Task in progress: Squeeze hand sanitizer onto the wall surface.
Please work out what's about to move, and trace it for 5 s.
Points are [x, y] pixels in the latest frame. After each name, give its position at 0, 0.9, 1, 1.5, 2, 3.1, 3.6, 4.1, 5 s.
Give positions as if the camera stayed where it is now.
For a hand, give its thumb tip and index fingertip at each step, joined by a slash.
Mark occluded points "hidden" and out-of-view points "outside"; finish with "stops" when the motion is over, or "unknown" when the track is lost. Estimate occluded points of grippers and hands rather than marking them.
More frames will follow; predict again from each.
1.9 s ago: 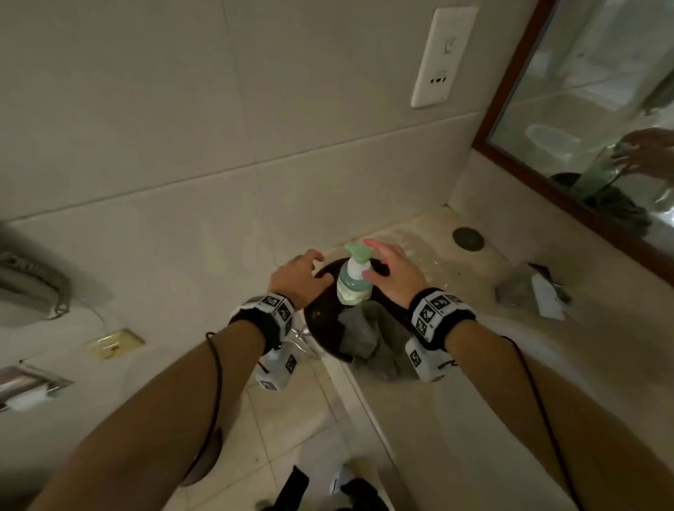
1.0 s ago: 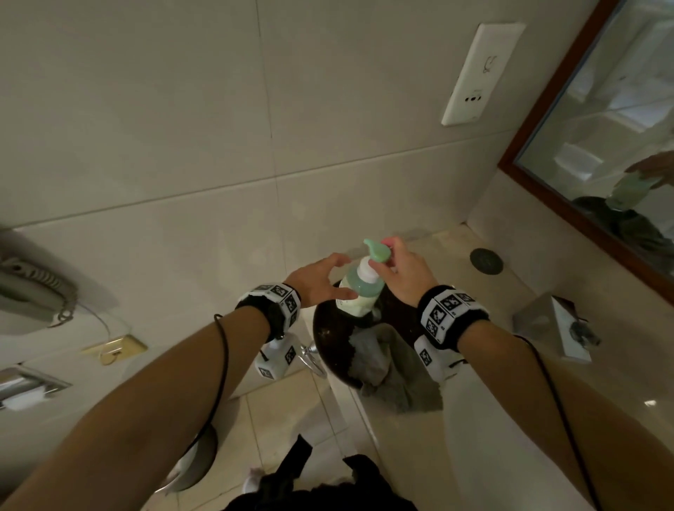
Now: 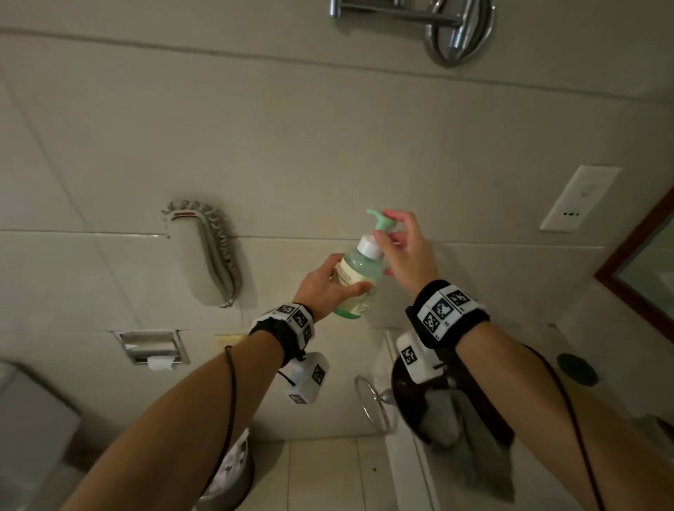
green pump bottle of hand sanitizer: [360, 274] [56, 83] [40, 37] outside outside outside outside outside outside
left hand: [368, 284]/[353, 262] [95, 160]/[40, 70] [88, 125]/[23, 30] outside outside outside outside outside outside
right hand: [372, 232]/[381, 215] [17, 25]/outside outside outside outside outside outside outside outside

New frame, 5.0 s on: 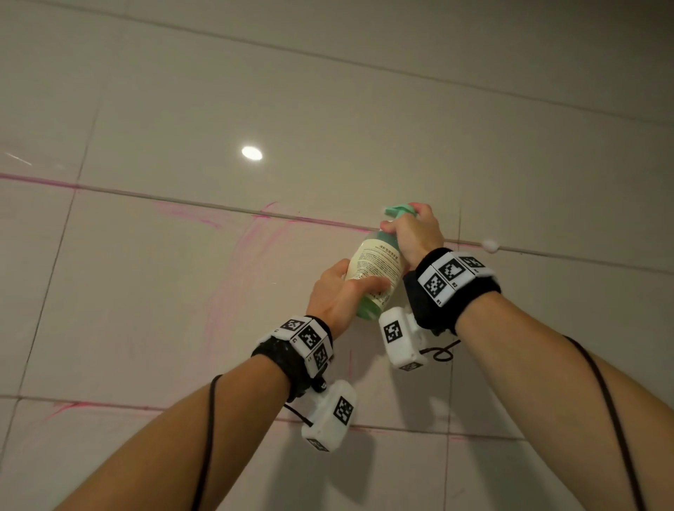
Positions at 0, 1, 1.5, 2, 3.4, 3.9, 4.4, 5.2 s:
green pump bottle of hand sanitizer: [377, 263] [297, 258] [287, 259] [287, 253] [161, 251] [154, 248] [98, 241] [2, 214]
left hand: [385, 283]/[374, 272] [297, 275]/[296, 267] [287, 273]/[289, 264] [287, 264]/[286, 259] [142, 256]/[146, 257] [130, 252]/[132, 254] [73, 243]/[82, 242] outside
right hand: [386, 227]/[403, 206] [310, 218]/[329, 199] [297, 214]/[313, 200] [299, 210]/[320, 195] [176, 206]/[213, 193] [175, 208]/[210, 195] [120, 198]/[161, 182] [24, 172]/[67, 159]

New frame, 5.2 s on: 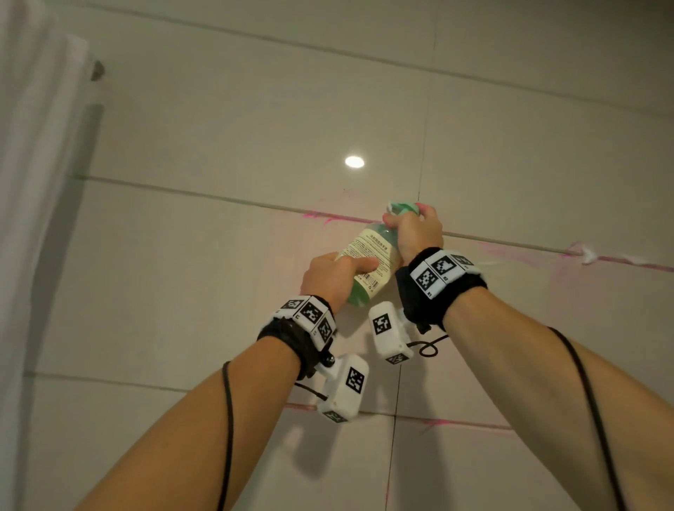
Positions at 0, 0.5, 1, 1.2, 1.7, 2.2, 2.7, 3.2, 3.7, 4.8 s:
green pump bottle of hand sanitizer: [373, 257] [372, 268] [353, 341] [343, 356] [345, 374] [387, 429] [397, 433] [435, 444] [500, 454] [584, 478]
left hand: [373, 260]/[364, 263] [375, 270]/[368, 271] [352, 349]/[347, 349] [344, 369]/[341, 368] [348, 382]/[345, 380] [385, 441]/[384, 445] [394, 440]/[391, 437] [429, 447]/[428, 450] [502, 460]/[494, 469] [599, 483]/[588, 500]
right hand: [388, 220]/[407, 206] [379, 224]/[402, 209] [359, 303]/[381, 277] [353, 318]/[371, 294] [354, 331]/[371, 309] [393, 386]/[415, 358] [409, 392]/[428, 372] [439, 398]/[458, 379] [500, 409]/[517, 381] [577, 432]/[581, 395]

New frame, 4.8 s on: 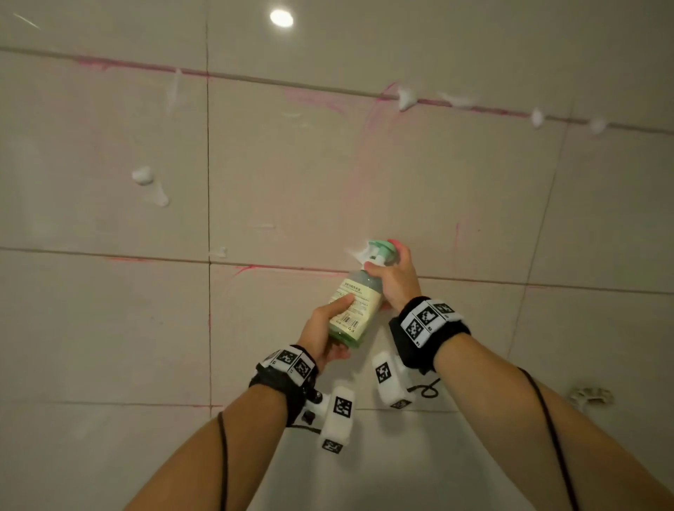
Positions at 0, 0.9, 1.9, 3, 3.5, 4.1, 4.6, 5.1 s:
green pump bottle of hand sanitizer: [359, 299] [458, 301] [536, 312] [456, 374] [384, 377] [299, 376] [230, 377] [203, 382]
left hand: [358, 300]/[361, 315] [470, 325]/[449, 312] [556, 338]/[526, 325] [464, 402]/[448, 385] [392, 406]/[383, 387] [302, 404]/[299, 388] [234, 407]/[238, 392] [203, 413]/[206, 401]
right hand: [363, 267]/[384, 239] [468, 265]/[479, 248] [544, 281]/[555, 261] [458, 342]/[470, 326] [383, 343]/[395, 320] [301, 338]/[316, 322] [229, 343]/[244, 316] [206, 344]/[220, 326]

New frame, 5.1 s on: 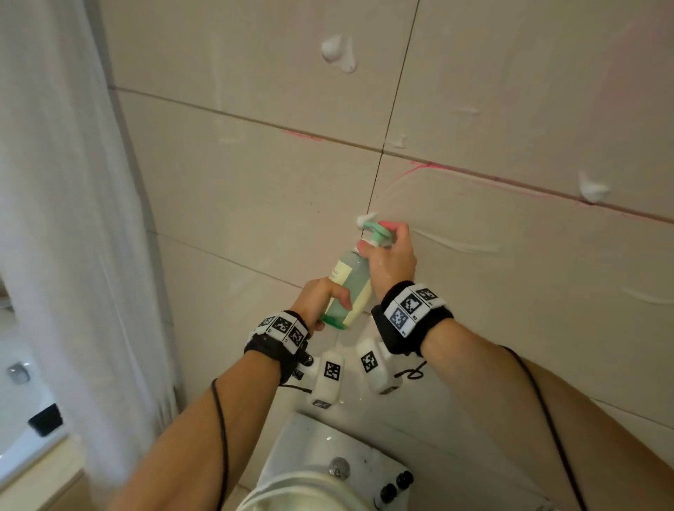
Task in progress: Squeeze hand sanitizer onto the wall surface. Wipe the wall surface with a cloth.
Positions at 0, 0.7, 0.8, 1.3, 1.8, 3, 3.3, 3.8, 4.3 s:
green pump bottle of hand sanitizer: [352, 280] [419, 312] [441, 320] outside outside outside outside outside outside
left hand: [349, 309]/[349, 299] [423, 349]/[414, 322] [451, 360]/[436, 330] outside/[668, 458] outside outside outside outside outside
right hand: [360, 243]/[377, 229] [430, 278]/[448, 265] [456, 287]/[459, 285] outside outside outside outside outside outside

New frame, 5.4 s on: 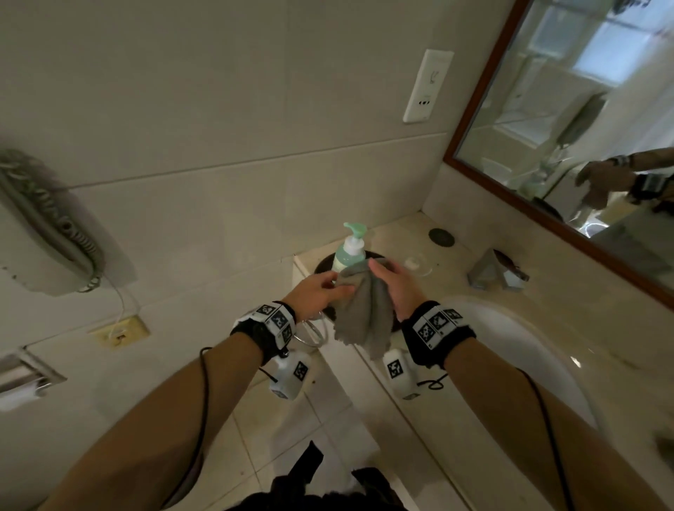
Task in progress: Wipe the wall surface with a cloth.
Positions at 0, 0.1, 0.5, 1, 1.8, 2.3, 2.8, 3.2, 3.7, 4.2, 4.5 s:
gray cleaning cloth: [364, 306] [365, 303] [353, 317] [249, 461] hidden hidden hidden hidden hidden hidden hidden
left hand: [353, 287]/[351, 285] [344, 284]/[343, 294] [306, 266]/[318, 273] [185, 396]/[187, 359] unknown
right hand: [367, 261]/[364, 267] [368, 262]/[367, 264] [346, 284]/[342, 286] [242, 409]/[234, 361] outside outside unknown

